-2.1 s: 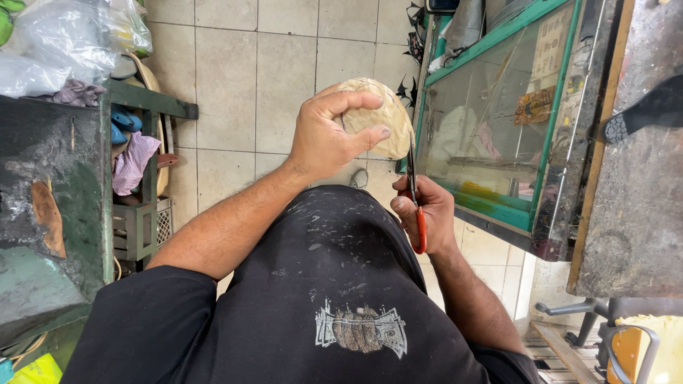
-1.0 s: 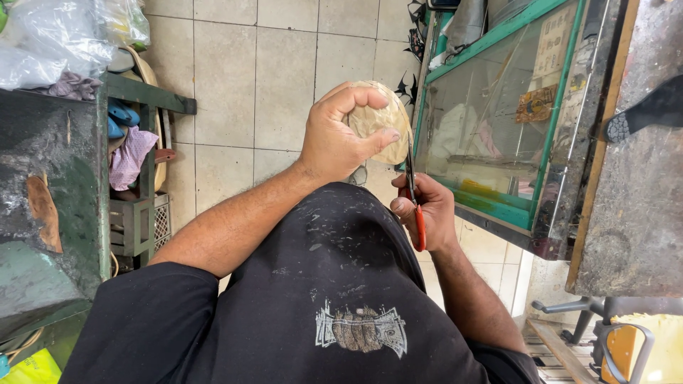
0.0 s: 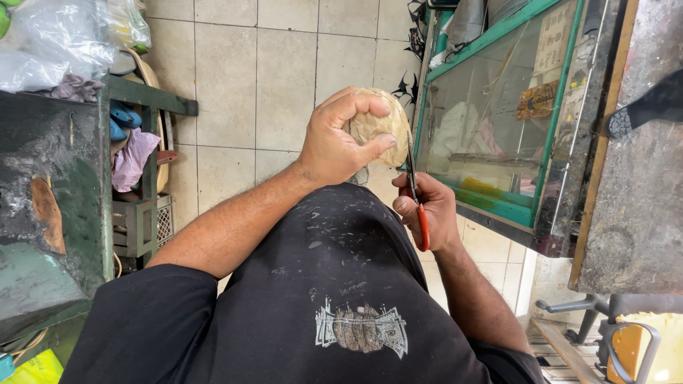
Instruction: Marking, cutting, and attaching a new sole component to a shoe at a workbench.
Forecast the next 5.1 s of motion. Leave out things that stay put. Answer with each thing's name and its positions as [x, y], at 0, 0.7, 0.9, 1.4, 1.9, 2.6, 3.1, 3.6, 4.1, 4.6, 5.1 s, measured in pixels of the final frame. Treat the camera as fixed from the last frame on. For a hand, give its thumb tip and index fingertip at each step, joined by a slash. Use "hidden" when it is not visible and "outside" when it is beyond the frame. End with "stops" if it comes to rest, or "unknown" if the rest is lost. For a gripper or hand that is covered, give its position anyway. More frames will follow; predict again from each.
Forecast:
beige oval sole pattern piece: [380, 127] [380, 129] [379, 130] [380, 134] [379, 138] [378, 148] [379, 154] [383, 148] [382, 150] [381, 152] [376, 156]
left hand: [396, 136]/[387, 113] [394, 141]/[390, 116] [393, 141]/[388, 116] [395, 147]/[392, 120] [391, 153]/[392, 123] [385, 163]/[385, 136] [385, 169]/[386, 144] [387, 164]/[390, 143] [384, 165]/[394, 140] [378, 168]/[393, 143] [373, 173]/[395, 154]

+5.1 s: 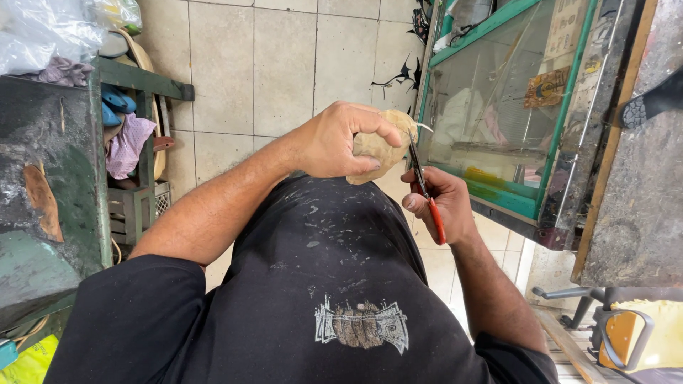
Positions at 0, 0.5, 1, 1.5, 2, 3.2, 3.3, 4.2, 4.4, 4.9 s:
left hand: [376, 164]/[400, 144] [372, 165]/[399, 150] [375, 156]/[390, 139] [373, 155]/[393, 142] [370, 155]/[395, 145] [365, 150]/[393, 150] [368, 141]/[393, 137] [383, 148]/[399, 130] [382, 145]/[399, 127] [377, 144]/[399, 128]

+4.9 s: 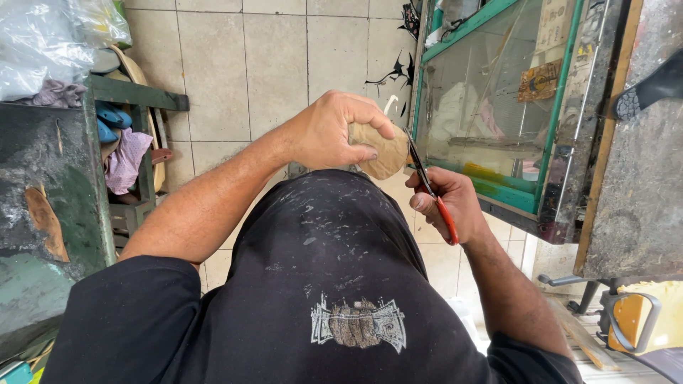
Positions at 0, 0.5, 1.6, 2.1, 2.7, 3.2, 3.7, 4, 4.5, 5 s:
beige oval sole pattern piece: [379, 148] [371, 148] [470, 186] [532, 156] [613, 132] [677, 81] [647, 77] [661, 69] outside [551, 149]
red-handled scissors: [430, 190] [423, 196] [498, 252] [613, 243] [670, 221] stops
black shoe sole: [655, 86] [655, 86] [655, 86] [655, 86] [655, 86] [655, 86] [655, 86] [651, 79] [676, 126] [542, 175]
curled beige offcut strip: hidden hidden [632, 221] outside outside outside outside outside outside hidden
left hand: [371, 153]/[392, 136] [361, 150]/[388, 140] [482, 191]/[516, 183] [563, 165]/[601, 147] [662, 133]/outside outside outside outside outside [583, 148]/[623, 124]
right hand: [409, 200]/[410, 185] [399, 213]/[406, 191] [504, 276]/[480, 239] [591, 249]/[657, 236] [616, 194]/[633, 180] outside [651, 104]/outside [649, 109]/[682, 90] outside [588, 157]/[610, 151]

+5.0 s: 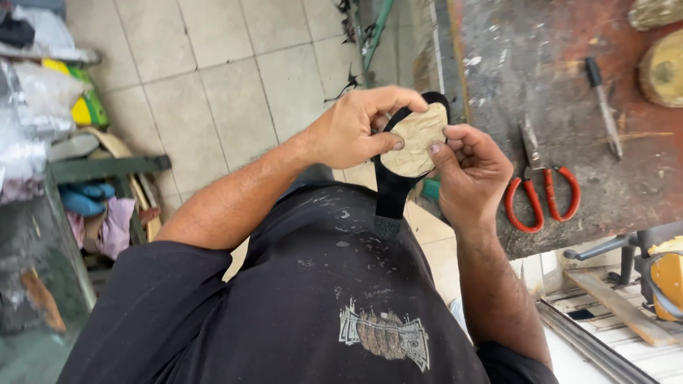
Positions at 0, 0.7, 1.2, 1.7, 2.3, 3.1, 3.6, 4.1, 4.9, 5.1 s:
beige oval sole pattern piece: [414, 140] [526, 53] [513, 45] [517, 42] [515, 49] [500, 61] stops
red-handled scissors: [538, 179] [578, 184] [580, 203] stops
black shoe sole: [403, 169] [523, 95] [511, 63] [507, 70] [506, 88] [508, 109] stops
thin yellow pen refill: hidden hidden hidden hidden hidden hidden hidden hidden [470, 191] [414, 194]
left hand: [401, 139]/[424, 108] [513, 63]/[526, 41] [500, 50]/[508, 32] [522, 36]/[514, 28] [511, 67]/[517, 44] [504, 73]/[508, 55] unknown
right hand: [432, 142]/[449, 132] [568, 188]/[590, 179] [471, 106]/[505, 72] [476, 91]/[510, 69] [482, 131]/[519, 75] [439, 193]/[460, 178] [376, 225]/[393, 224] [409, 196]/[447, 178] [447, 200]/[441, 198] [398, 229]/[385, 226]

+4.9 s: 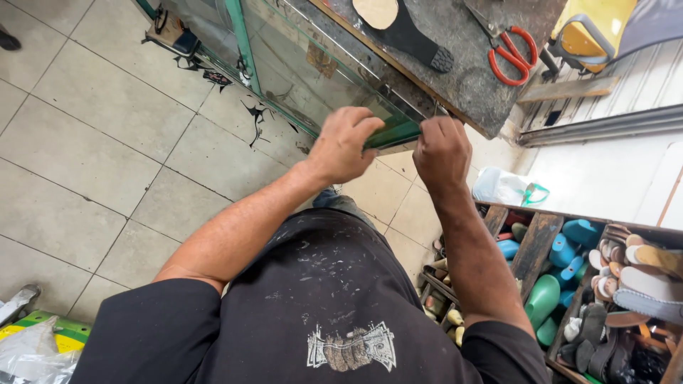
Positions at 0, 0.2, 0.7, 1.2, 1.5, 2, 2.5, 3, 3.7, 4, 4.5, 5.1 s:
beige oval sole pattern piece: [376, 9] [376, 9] [376, 9] outside stops
thin yellow pen refill: [437, 109] [414, 145] [468, 123] [472, 39] outside outside outside outside outside outside outside outside
left hand: [373, 150]/[382, 125] [409, 151]/[424, 128] [448, 131]/[438, 134] [396, 4]/outside [400, 11]/[387, 5] outside outside [395, 7]/outside [392, 28]/outside [389, 5]/outside outside [403, 7]/outside
right hand: [427, 129]/[422, 131] [427, 177]/[418, 183] [458, 120]/[450, 111] outside/[488, 27] outside outside outside [394, 0]/outside outside outside outside outside

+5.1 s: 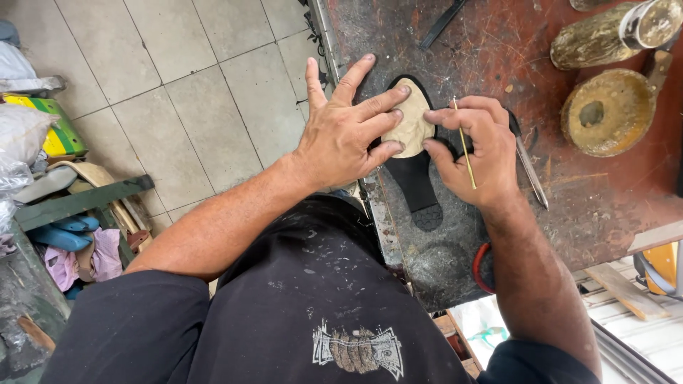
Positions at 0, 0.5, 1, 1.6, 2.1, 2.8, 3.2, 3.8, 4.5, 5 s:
thin yellow pen refill: [465, 144] [465, 145] [465, 144] [469, 143] [464, 147] [464, 147] [464, 145] [481, 145] [442, 165] [448, 160]
left hand: [404, 147]/[397, 120] [402, 147]/[395, 122] [400, 147]/[396, 122] [404, 144]/[392, 126] [393, 136]/[389, 124] [392, 136]/[392, 125] [403, 130]/[400, 128] [413, 142]/[414, 146] [387, 144]/[409, 135] [388, 145]/[409, 140]
right hand: [426, 138]/[441, 120] [424, 139]/[446, 125] [424, 140]/[444, 126] [450, 135]/[439, 122] [419, 146]/[448, 130] [419, 148]/[445, 129] [424, 147]/[442, 126] [461, 133]/[455, 122] [442, 162]/[433, 155] [435, 147]/[437, 145]

